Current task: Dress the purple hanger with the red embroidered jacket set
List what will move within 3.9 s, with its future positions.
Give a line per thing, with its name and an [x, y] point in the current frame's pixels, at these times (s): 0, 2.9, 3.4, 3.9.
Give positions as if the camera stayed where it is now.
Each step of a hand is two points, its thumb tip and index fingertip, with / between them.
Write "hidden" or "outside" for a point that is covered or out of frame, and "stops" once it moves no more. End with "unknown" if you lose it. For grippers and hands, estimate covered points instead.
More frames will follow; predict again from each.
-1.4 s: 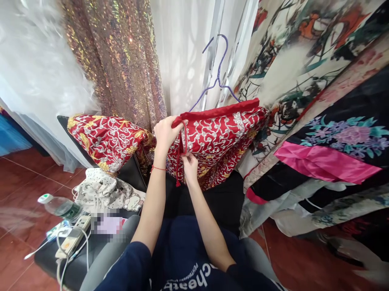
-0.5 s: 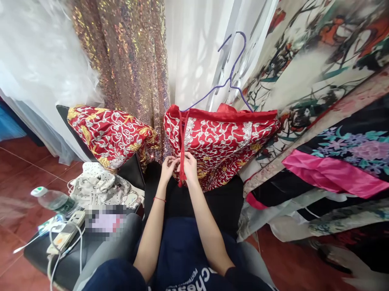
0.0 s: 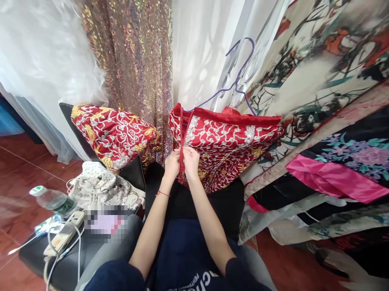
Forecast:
red embroidered skirt: [222, 147] [209, 148] [208, 144] [206, 144]
right hand: [182, 146]/[180, 150] [261, 124]/[256, 123] [260, 125]/[254, 124] [264, 124]/[259, 125]

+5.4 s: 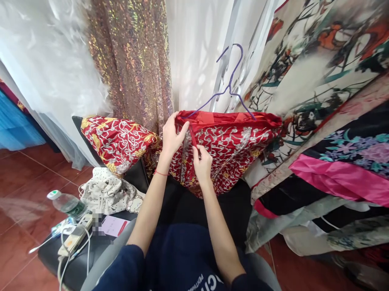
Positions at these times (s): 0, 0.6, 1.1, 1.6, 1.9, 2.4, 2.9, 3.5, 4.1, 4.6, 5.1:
left hand: [188, 122]/[183, 115] [188, 157]/[188, 159] [186, 161]/[185, 160] [180, 157]/[183, 157] [182, 154]/[187, 158] [186, 141]/[187, 146] [182, 146]/[180, 146] [182, 147]/[181, 149] [184, 148]/[185, 136] [185, 145]/[184, 141] [182, 147]/[182, 149]
right hand: [195, 148]/[191, 150] [190, 158]/[187, 162] [184, 166]/[183, 170] [191, 163]/[187, 159] [182, 168]/[182, 170] [185, 169]/[184, 171] stops

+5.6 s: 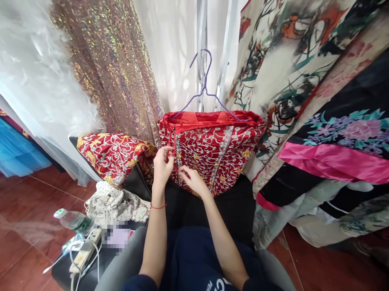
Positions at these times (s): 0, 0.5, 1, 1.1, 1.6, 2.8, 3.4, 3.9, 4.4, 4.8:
red embroidered skirt: [209, 151] [211, 151] [210, 150] [212, 151] [211, 149] [203, 154] [210, 149] [203, 158] stops
left hand: [170, 157]/[174, 149] [172, 154]/[161, 140] [173, 154]/[162, 140] [174, 156]/[163, 141] [171, 158]/[171, 158] [160, 139]/[161, 140] [174, 132]/[175, 133] [163, 123]/[166, 124] unknown
right hand: [180, 173]/[178, 175] [182, 172]/[180, 174] [179, 157]/[176, 151] [176, 155]/[171, 152] [176, 157]/[177, 167] [210, 132]/[209, 135] [173, 132]/[176, 134] [185, 120]/[184, 128] [179, 131]/[177, 134] [176, 129]/[172, 128]

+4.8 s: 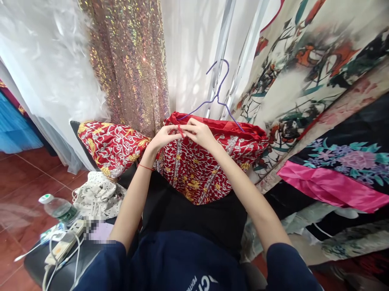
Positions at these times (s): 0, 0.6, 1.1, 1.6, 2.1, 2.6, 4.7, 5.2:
red embroidered skirt: [204, 163] [203, 163] [203, 162] [203, 157] [202, 155] [203, 155] [195, 144] [195, 144]
red embroidered jacket: [113, 147] [113, 147] [113, 147] [113, 147] [113, 147] [113, 147] [119, 135] [138, 157]
left hand: [185, 137]/[185, 133] [173, 123]/[173, 124] [164, 118]/[164, 117] [169, 112]/[172, 108] [171, 108]/[171, 114] [164, 106]/[166, 111] [90, 176]/[95, 162] [113, 155]/[104, 165]
right hand: [182, 130]/[178, 129] [190, 128]/[188, 128] [202, 124]/[199, 125] [219, 130]/[218, 127] [259, 124]/[259, 127] [253, 115]/[249, 117] [113, 106]/[114, 108] [138, 112]/[149, 106]

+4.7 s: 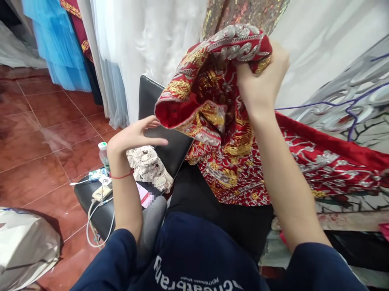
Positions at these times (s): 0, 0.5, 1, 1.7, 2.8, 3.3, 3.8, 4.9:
red embroidered jacket: [216, 105] [223, 138] [263, 168] [232, 186] [222, 118] [228, 127] [246, 124] [281, 141]
purple wire hanger: [351, 103] [351, 103] [351, 103] [351, 103] [351, 103] [351, 103] [378, 81] [382, 90]
left hand: [169, 141]/[168, 126] [200, 127]/[189, 135] [291, 191]/[291, 190] [259, 154]/[248, 145] [229, 76]/[228, 67] [236, 109]/[232, 105] [289, 97]/[270, 102] unknown
right hand: [236, 62]/[239, 66] [243, 82]/[254, 78] [276, 116]/[257, 123] [228, 156]/[225, 157] [275, 71]/[269, 75] [283, 99]/[278, 101] [366, 93]/[341, 95] [345, 114]/[322, 124]

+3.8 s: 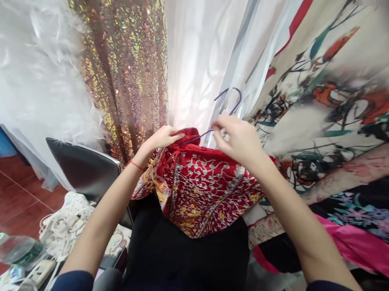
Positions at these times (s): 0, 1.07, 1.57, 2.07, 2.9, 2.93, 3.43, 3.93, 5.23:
red embroidered jacket: [155, 170] [183, 179] [181, 182] [182, 183] [181, 186] [181, 186] [175, 173] [166, 162] [190, 141]
purple wire hanger: [227, 117] [229, 125] stops
right hand: [220, 130]/[213, 130] [217, 146]/[217, 150] [215, 141]/[211, 144] [214, 138]/[213, 144] [216, 146]/[222, 148] [215, 146]/[223, 148] [236, 153]/[229, 153] [234, 148]/[233, 152] [289, 149]/[277, 148]

